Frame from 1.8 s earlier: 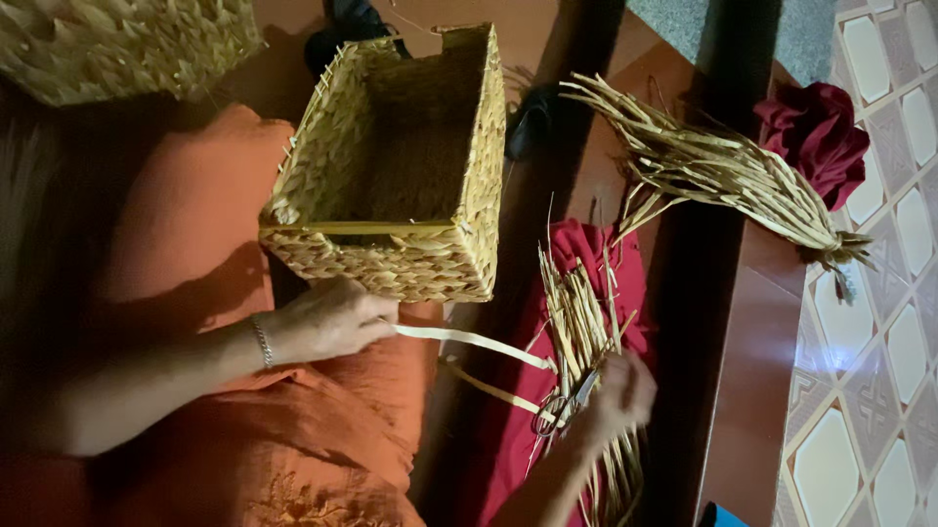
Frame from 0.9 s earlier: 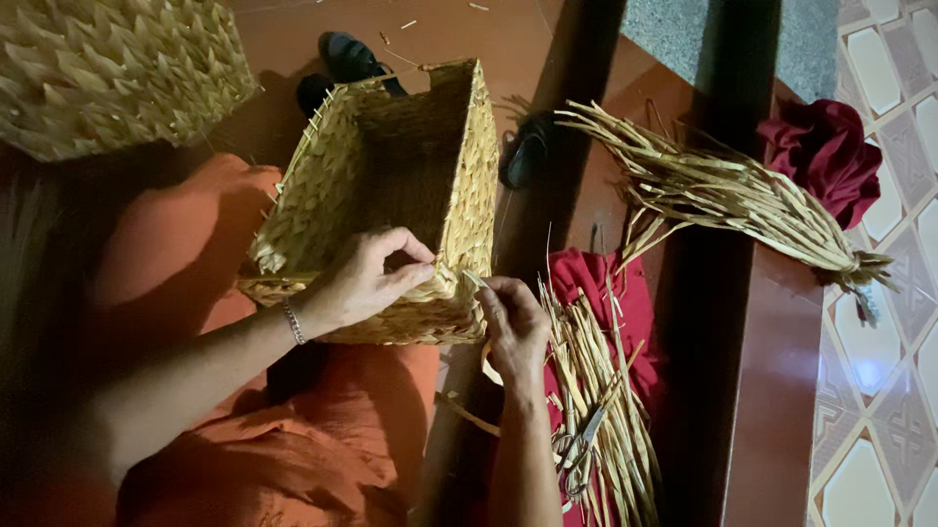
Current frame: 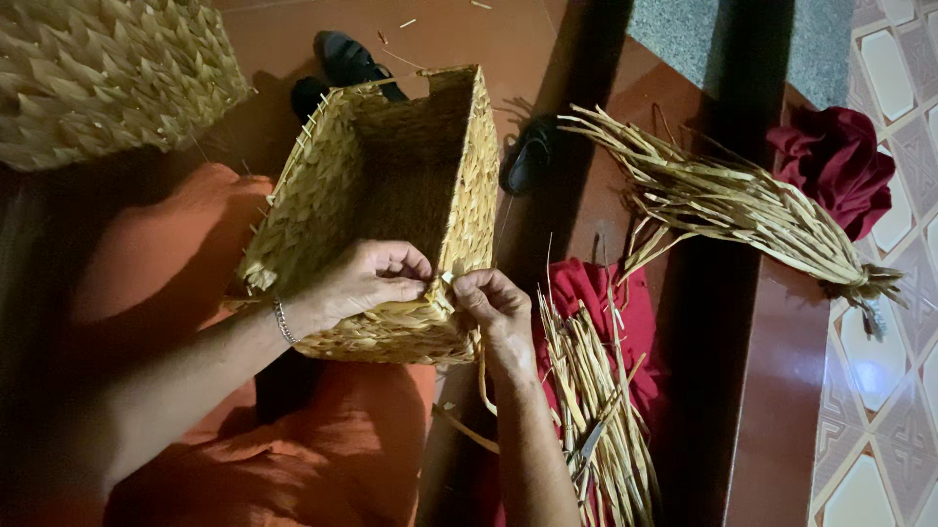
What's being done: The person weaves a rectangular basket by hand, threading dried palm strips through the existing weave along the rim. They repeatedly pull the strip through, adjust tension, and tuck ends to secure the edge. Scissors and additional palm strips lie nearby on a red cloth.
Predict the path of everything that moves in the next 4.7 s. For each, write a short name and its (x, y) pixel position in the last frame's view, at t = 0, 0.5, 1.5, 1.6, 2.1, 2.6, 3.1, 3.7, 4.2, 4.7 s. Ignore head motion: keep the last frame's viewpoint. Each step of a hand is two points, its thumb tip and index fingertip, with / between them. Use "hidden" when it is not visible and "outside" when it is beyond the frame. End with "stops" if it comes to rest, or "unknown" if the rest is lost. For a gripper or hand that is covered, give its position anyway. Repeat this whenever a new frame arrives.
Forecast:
rectangular woven basket: (381, 215) (380, 205) (360, 199) (354, 199) (348, 197) (340, 184) (338, 191) (287, 189) (285, 182) (290, 182)
long flat dried palm strip: (482, 373) (484, 365) (485, 340) (498, 347) (502, 324) (309, 367) (268, 369) (136, 128) (188, 115) (140, 56)
left hand: (419, 291)/(427, 281) (422, 283)/(432, 272) (389, 270)/(386, 267) (397, 274)/(398, 266) (428, 290)/(417, 278) (408, 302)/(416, 267) (352, 272)/(383, 265) outside outside (95, 21)/(129, 56)
right hand: (462, 280)/(461, 286) (453, 274)/(458, 285) (460, 288)/(460, 287) (465, 294)/(466, 292) (503, 326)/(518, 346) (334, 405)/(348, 405) (409, 294)/(415, 297) (378, 312)/(376, 296) (339, 296)/(368, 278) (344, 297)/(375, 282)

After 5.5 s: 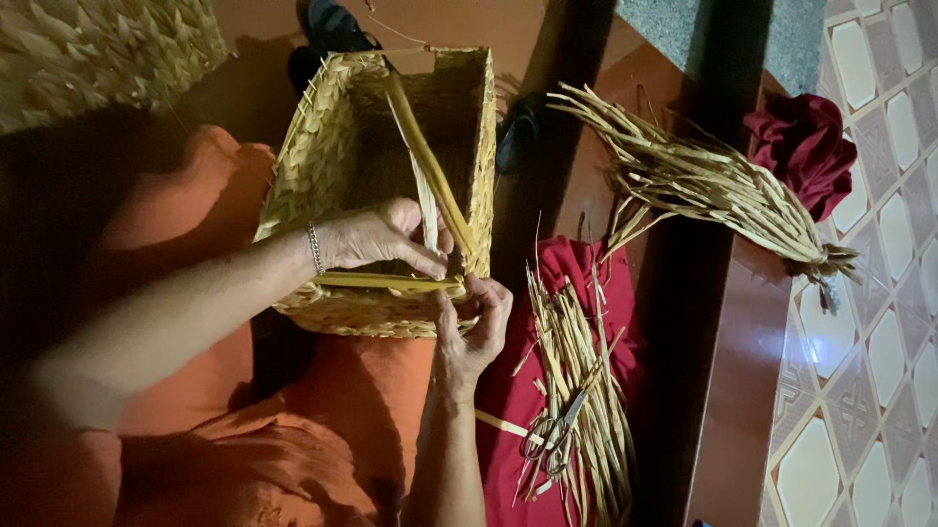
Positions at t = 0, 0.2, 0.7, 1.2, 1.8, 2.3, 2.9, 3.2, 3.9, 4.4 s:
rectangular woven basket: (387, 193) (384, 194) (359, 203) (334, 222) (310, 240) (282, 258) (221, 296) (226, 329) outside (148, 397)
long flat dried palm strip: (399, 100) (403, 89) (395, 83) (365, 93) (353, 95) (386, 177) outside outside outside outside
left hand: (436, 274)/(445, 247) (440, 283)/(444, 259) (425, 297)/(434, 278) (422, 321)/(417, 312) (425, 356)/(410, 342) (404, 401)/(380, 376) (386, 481)/(381, 425) (397, 525)/(403, 491) outside outside
right hand: (439, 294)/(468, 281) (437, 294)/(466, 285) (421, 312)/(460, 310) (411, 351)/(418, 345) (397, 386)/(405, 384) (386, 481)/(402, 481) outside outside outside outside

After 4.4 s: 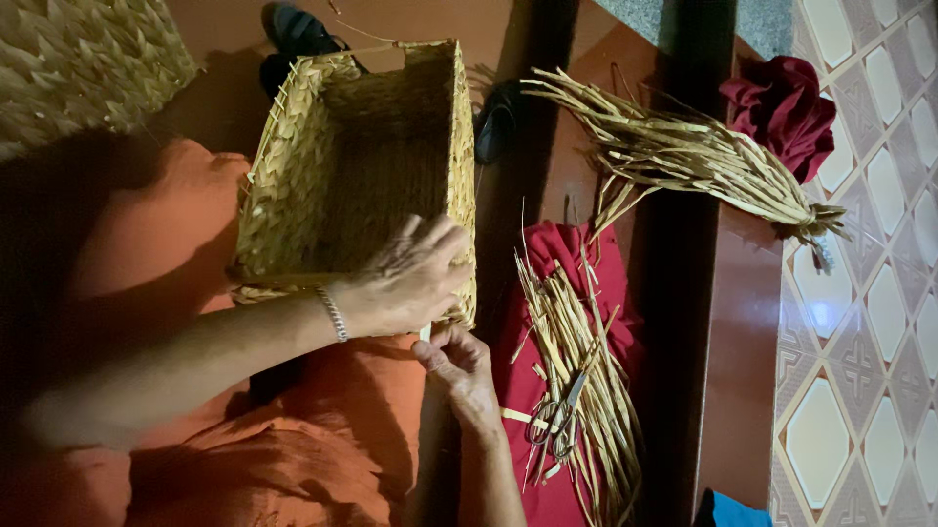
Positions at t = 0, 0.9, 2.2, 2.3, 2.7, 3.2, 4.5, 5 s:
rectangular woven basket: (363, 189) (372, 183) (350, 187) (350, 181) (334, 188) (321, 192) (270, 159) (291, 150)
long flat dried palm strip: (425, 340) (452, 328) (436, 342) (444, 333) (394, 348) (347, 299) (305, 122) (308, 111)
left hand: (454, 292)/(451, 274) (428, 281)/(433, 269) (413, 289)/(423, 272) (408, 285)/(423, 265) (404, 282)/(405, 271) (392, 255)/(388, 255) outside outside
right hand: (422, 346)/(432, 358) (458, 334)/(460, 352) (449, 345)/(452, 367) (459, 334)/(458, 354) (417, 332)/(407, 348) (391, 295)/(408, 278) (337, 258)/(365, 250) (348, 243)/(378, 232)

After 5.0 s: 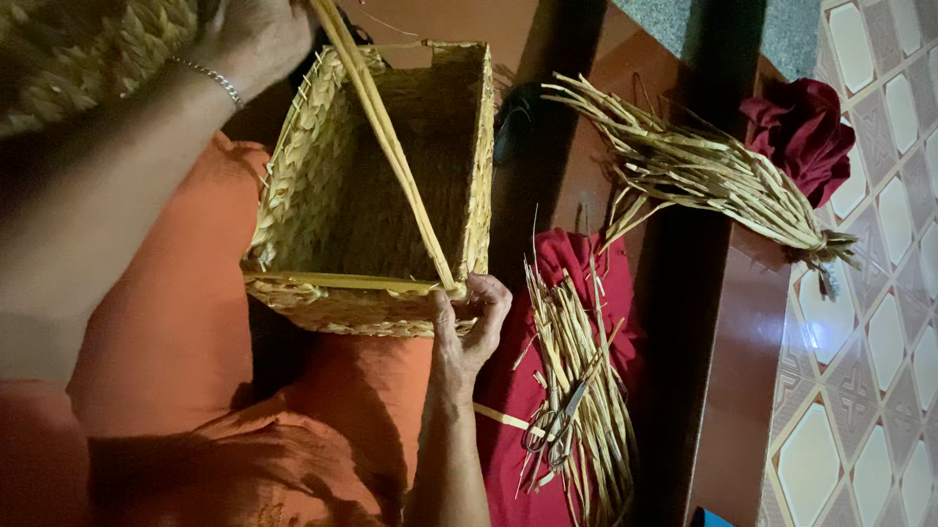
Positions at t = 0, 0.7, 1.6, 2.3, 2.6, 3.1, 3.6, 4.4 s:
rectangular woven basket: (381, 190) (370, 189) (390, 188) (396, 171) (414, 165) (435, 162) (441, 159) (445, 148)
long flat dried palm strip: (384, 139) (346, 111) (386, 119) (459, 311) (468, 307) (481, 256) stops
left hand: outside/(304, 17) (420, 272)/(425, 257) (444, 275)/(446, 268) (464, 251)/(454, 249) (469, 247)/(461, 241) (482, 236)/(474, 233) (482, 231)/(478, 226) (485, 219)/(480, 196)
right hand: (437, 292)/(469, 281) (425, 294)/(464, 299) (438, 291)/(454, 292) (474, 393)/(475, 393) (479, 393)/(480, 395) (481, 271)/(497, 256) (507, 238)/(507, 243) (488, 270)/(489, 275)

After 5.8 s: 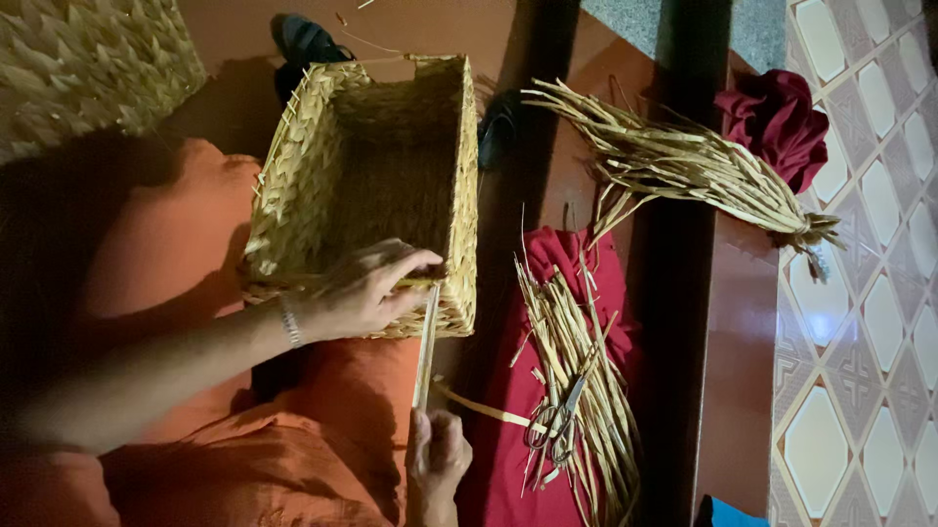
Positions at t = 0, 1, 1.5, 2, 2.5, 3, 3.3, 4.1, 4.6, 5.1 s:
rectangular woven basket: (366, 198) (362, 187) (364, 193) (376, 190) (371, 194) (369, 202) (369, 208) (370, 215) (368, 222) (369, 229)
long flat dried palm strip: (425, 351) (372, 236) (382, 177) (379, 96) (382, 91) (387, 89) (385, 107) (411, 106) (480, 250) (479, 367)
left hand: (428, 296)/(434, 267) (423, 210)/(424, 217) (436, 161)/(451, 186) (362, 57)/(365, 63) (328, 55)/outside (394, 106)/(404, 118) (464, 223)/(466, 207) (476, 242)/(482, 222) (470, 251)/(471, 247) (475, 275)/(470, 273)
right hand: (420, 411)/(425, 419) (453, 284)/(485, 268) (486, 246)/(516, 223) (473, 223)/(487, 207) (475, 227)/(493, 211) (479, 238)/(498, 221) (482, 246)/(512, 236) (482, 257)/(493, 248) (532, 366)/(532, 365) (481, 477)/(480, 477)

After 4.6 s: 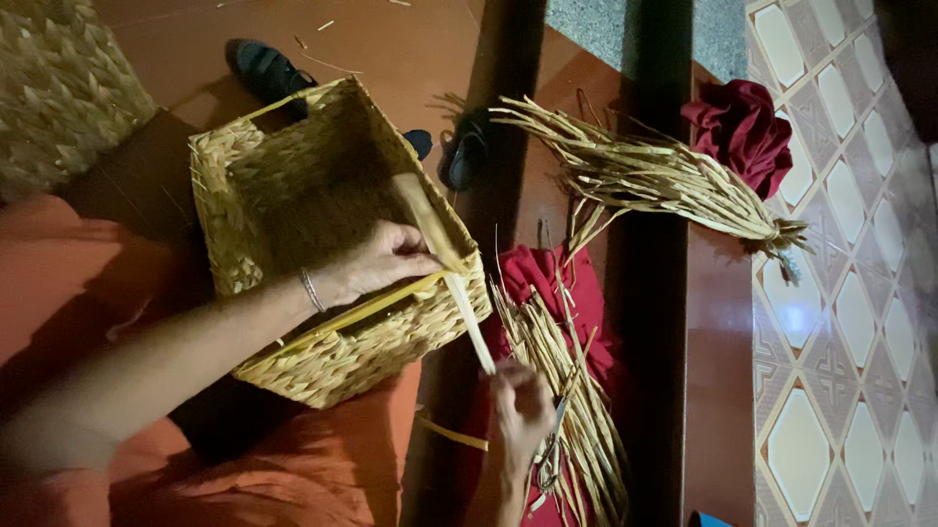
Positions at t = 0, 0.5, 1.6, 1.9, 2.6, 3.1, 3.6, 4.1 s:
rectangular woven basket: (334, 242) (334, 250) (332, 262) (335, 286) (337, 299) (341, 318) (340, 332) (334, 330)
long flat dried palm strip: (447, 263) (454, 377) (445, 348) (430, 397) (281, 196) (311, 213) (309, 217) (325, 252)
left hand: (437, 265)/(438, 261) (441, 289)/(437, 287) (442, 299)/(431, 301) (446, 343)/(447, 321) (336, 206)/(341, 201) (261, 150)/(139, 54) (206, 134)/(187, 133) (436, 348)/(442, 333)
right hand: (504, 375)/(503, 373) (464, 487)/(463, 486) (436, 355)/(436, 370) (432, 418)/(431, 425) (470, 353)/(515, 307) (475, 367)/(520, 322) (469, 381)/(523, 334) (471, 380)/(525, 331)

